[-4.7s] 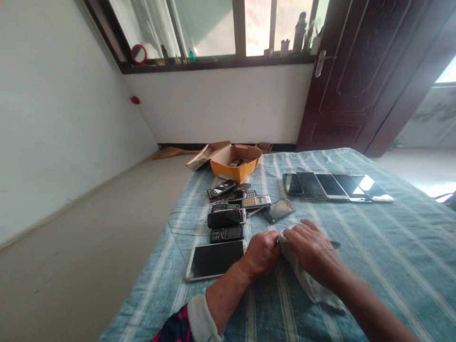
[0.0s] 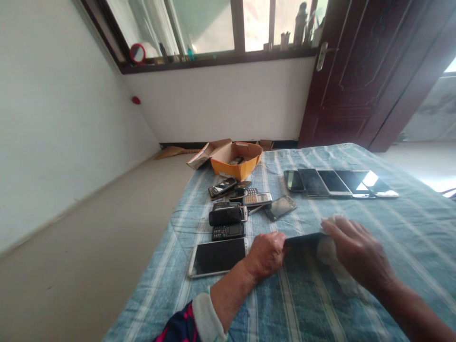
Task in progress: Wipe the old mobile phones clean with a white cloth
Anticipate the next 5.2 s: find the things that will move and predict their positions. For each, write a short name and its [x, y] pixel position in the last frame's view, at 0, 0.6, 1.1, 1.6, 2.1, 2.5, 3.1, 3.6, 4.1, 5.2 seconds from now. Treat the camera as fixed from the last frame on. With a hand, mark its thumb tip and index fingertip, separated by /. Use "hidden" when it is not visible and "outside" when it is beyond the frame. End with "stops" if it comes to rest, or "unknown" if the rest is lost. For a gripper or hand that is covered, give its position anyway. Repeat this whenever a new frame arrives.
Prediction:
dark smartphone: [308, 240] [300, 243] [299, 244] [297, 243] [298, 243] [309, 242] [307, 237] [303, 242] [303, 244] [306, 245]
white cloth: [338, 266] [350, 253] [355, 249] [350, 243] [348, 236] [331, 239] [350, 251] [312, 243] [313, 247] [323, 255]
right hand: [339, 233]/[327, 227] [305, 249]/[294, 234] [310, 241]/[299, 236] [304, 239]/[294, 241] [306, 240]/[299, 242] [332, 241]/[323, 236] [357, 235]/[354, 223] [315, 232]/[304, 225] [320, 241]/[306, 235] [320, 244]/[317, 246]

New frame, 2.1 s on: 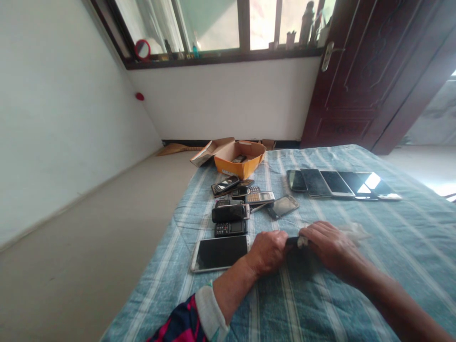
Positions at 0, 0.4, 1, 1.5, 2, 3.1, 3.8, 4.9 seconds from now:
dark smartphone: [299, 241] [310, 241] [308, 236] [303, 241] [304, 243] [307, 244] [298, 244] [308, 240]
white cloth: [349, 236] [332, 239] [351, 250] [314, 242] [314, 245] [324, 254] [307, 252] [332, 253]
right hand: [307, 239]/[300, 240] [333, 240]/[325, 235] [359, 234]/[356, 222] [316, 231]/[306, 224] [321, 240]/[307, 234] [321, 243]/[318, 245] [306, 245]/[305, 248] [335, 242]/[327, 238]

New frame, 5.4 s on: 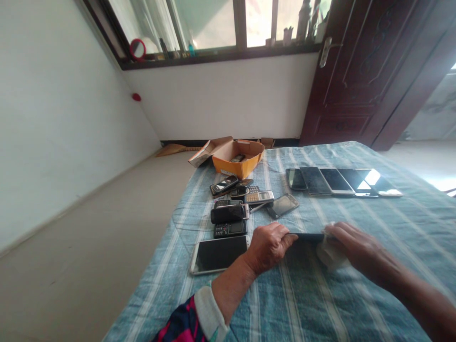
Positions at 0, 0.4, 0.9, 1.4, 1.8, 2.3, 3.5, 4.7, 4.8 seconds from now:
dark smartphone: [309, 237] [300, 236] [311, 236] [308, 231] [306, 232] [304, 231] [302, 234] [301, 232] [302, 230]
white cloth: [331, 252] [308, 246] [333, 251] [346, 246] [320, 244] [308, 246] [314, 247] [316, 243] [320, 244]
left hand: [296, 237]/[289, 242] [295, 237]/[288, 243] [294, 236]/[286, 242] [292, 234]/[285, 242] [295, 235]/[287, 243] [295, 235]/[287, 243] [297, 239]/[290, 242] [288, 243]/[284, 243] [287, 242]/[283, 243]
right hand: [333, 241]/[323, 238] [308, 242]/[307, 243] [335, 239]/[328, 236] [353, 232]/[344, 226] [329, 231]/[320, 225] [313, 234]/[303, 232] [319, 233]/[308, 232] [327, 229]/[312, 229] [330, 228]/[317, 229]

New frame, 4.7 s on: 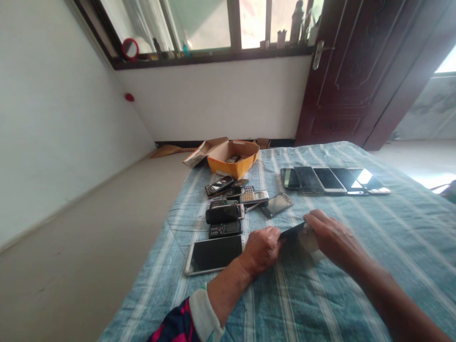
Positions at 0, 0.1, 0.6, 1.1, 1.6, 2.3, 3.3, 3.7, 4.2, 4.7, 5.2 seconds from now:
dark smartphone: [295, 231] [295, 229] [295, 226] [293, 227] [295, 227] [305, 235] [306, 237] [305, 238] [308, 234] [300, 237] [304, 233]
white cloth: [309, 240] [313, 241] [295, 247] [296, 243] [312, 239] [316, 246] [321, 244] [311, 243] [302, 241] [310, 241] [328, 249]
left hand: [282, 241]/[278, 242] [281, 241]/[278, 242] [283, 238]/[279, 242] [282, 236]/[277, 241] [283, 236]/[279, 240] [298, 246]/[291, 253] [299, 246]/[292, 251] [301, 247]/[292, 252] [295, 248]/[291, 254] [293, 247]/[288, 255] [289, 246]/[284, 254]
right hand: [319, 227]/[305, 228] [322, 226]/[310, 227] [298, 234]/[290, 237] [301, 233]/[295, 236] [322, 223]/[312, 226] [318, 233]/[309, 235] [326, 228]/[318, 230] [319, 233]/[310, 236] [308, 240]/[303, 245] [319, 232]/[311, 237] [330, 223]/[319, 221]

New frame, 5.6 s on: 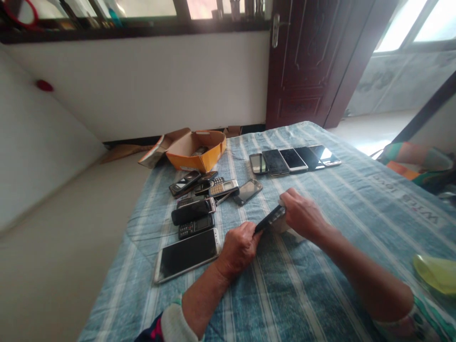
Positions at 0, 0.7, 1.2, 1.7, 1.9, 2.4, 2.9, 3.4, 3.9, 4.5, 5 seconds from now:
dark smartphone: [269, 219] [267, 221] [263, 217] [267, 207] [271, 209] [269, 212] stops
white cloth: [288, 229] [273, 221] [279, 236] [282, 224] [276, 229] [274, 237] [278, 243] [282, 239] [277, 243] [280, 240] [280, 240]
left hand: [259, 231]/[256, 239] [265, 235]/[259, 237] [258, 229]/[257, 228] [264, 218]/[261, 227] [270, 214]/[267, 225] [273, 223]/[271, 228] [271, 223]/[267, 229] stops
right hand: [289, 206]/[283, 209] [278, 216]/[271, 219] [279, 216]/[272, 217] [290, 205]/[276, 197] [283, 209]/[268, 206] [279, 219]/[267, 212] [277, 224]/[266, 222] [278, 218]/[269, 218] [277, 222]/[264, 221] [282, 217]/[269, 215] [282, 217]/[269, 215]

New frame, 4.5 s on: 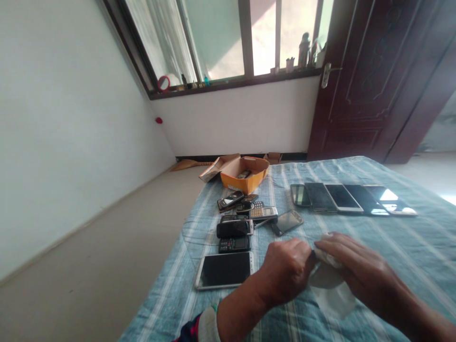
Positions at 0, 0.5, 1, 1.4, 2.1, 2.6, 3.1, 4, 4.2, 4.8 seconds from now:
dark smartphone: [313, 253] [313, 249] [314, 248] [316, 248] [314, 246] [314, 244] [315, 243] [313, 242] [313, 241] [313, 245]
left hand: [316, 258]/[309, 265] [317, 257]/[309, 264] [311, 254]/[304, 260] [312, 254]/[304, 260] [311, 255]/[303, 260] [310, 253]/[302, 258] [309, 254]/[302, 257] [305, 248]/[297, 255] [306, 249]/[298, 255] [310, 254]/[303, 259]
right hand: [333, 258]/[317, 251] [334, 258]/[317, 251] [333, 250]/[320, 243] [331, 248]/[322, 245] [327, 246]/[319, 243] [327, 247]/[320, 246] [329, 247]/[321, 245] [319, 255]/[316, 260] [321, 252]/[315, 253] [327, 247]/[321, 244]

